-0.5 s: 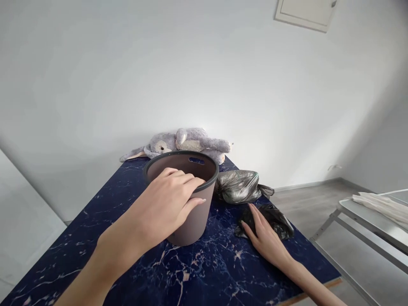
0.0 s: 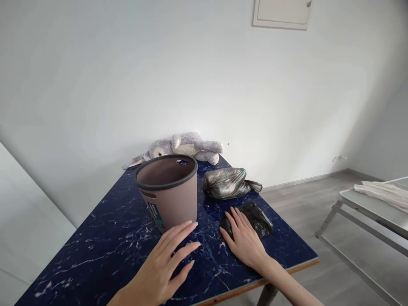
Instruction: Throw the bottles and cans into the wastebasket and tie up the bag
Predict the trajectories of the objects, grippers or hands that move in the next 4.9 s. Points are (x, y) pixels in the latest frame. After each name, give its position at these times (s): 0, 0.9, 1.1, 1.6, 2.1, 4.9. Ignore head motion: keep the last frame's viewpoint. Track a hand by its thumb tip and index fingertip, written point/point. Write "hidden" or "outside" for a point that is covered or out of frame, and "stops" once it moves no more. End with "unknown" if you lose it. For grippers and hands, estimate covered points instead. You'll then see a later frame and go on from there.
empty black bin liner: (251, 220) (251, 220) (251, 220) (229, 240) (213, 243) outside
left hand: (186, 256)/(201, 242) (177, 274)/(184, 257) (176, 273)/(183, 264) (173, 269)/(180, 261) (172, 264)/(179, 258) unknown
right hand: (222, 229)/(226, 212) (202, 255)/(198, 250) (197, 253)/(192, 252) (241, 259)/(242, 252) (228, 275)/(222, 258) outside

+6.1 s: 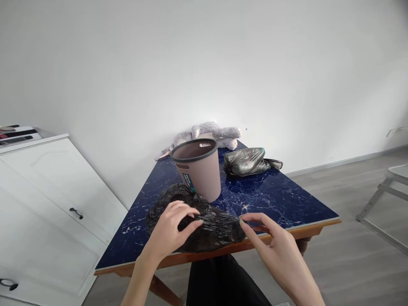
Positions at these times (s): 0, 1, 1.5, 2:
empty black bin liner: (194, 221) (183, 238) stops
left hand: (197, 220)/(198, 216) (194, 257)/(195, 237) (187, 246)/(189, 222) (171, 237)/(186, 215)
right hand: (243, 222)/(241, 222) (213, 251)/(206, 237) (212, 251)/(206, 238) (203, 263)/(196, 259)

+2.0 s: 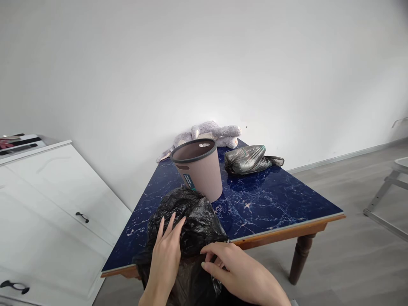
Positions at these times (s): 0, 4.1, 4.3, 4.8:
mauve wastebasket with dark rim: (200, 169) (185, 175) (176, 172) (182, 180)
empty black bin liner: (185, 238) (252, 209) (238, 191) (211, 164)
left hand: (174, 238)/(188, 215) (173, 181)/(164, 154) (166, 175)/(160, 156) (165, 160)/(163, 161)
right hand: (205, 263)/(199, 259) (232, 233)/(229, 208) (245, 229)/(238, 210) (237, 219)/(226, 203)

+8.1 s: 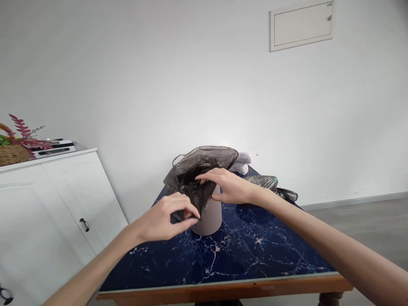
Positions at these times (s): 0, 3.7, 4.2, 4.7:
empty black bin liner: (198, 174) (312, 198) stops

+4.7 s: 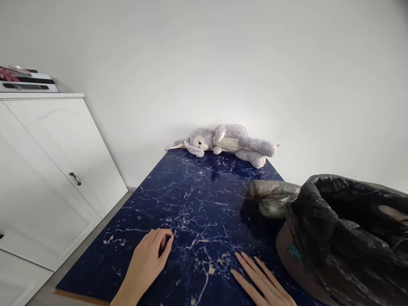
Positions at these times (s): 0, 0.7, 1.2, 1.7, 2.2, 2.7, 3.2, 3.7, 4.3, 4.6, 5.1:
left hand: (173, 239)/(172, 239) (169, 244)/(173, 244) (172, 244)/(176, 242) (176, 240)/(175, 237) (176, 240)/(175, 237) (178, 232)/(174, 230) (177, 232)/(173, 230) (177, 232)/(174, 230) (176, 237)/(175, 233) (175, 238)/(175, 235) (172, 231)/(164, 212)
right hand: outside/(231, 273) outside/(238, 263) outside/(236, 262) outside/(236, 262) outside/(237, 263) outside/(235, 260) outside/(236, 260) outside/(235, 261) outside/(235, 263) outside/(234, 262) outside/(240, 264)

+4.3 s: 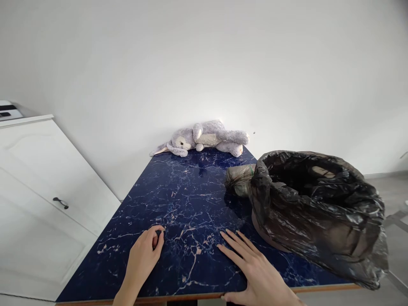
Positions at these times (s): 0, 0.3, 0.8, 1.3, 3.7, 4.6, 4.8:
left hand: (164, 234)/(164, 232) (163, 235)/(164, 233) (159, 231)/(150, 216) (166, 229)/(158, 207) unknown
right hand: (225, 300)/(216, 243) (224, 298)/(216, 243) (223, 290)/(216, 242) (221, 276)/(218, 234) unknown

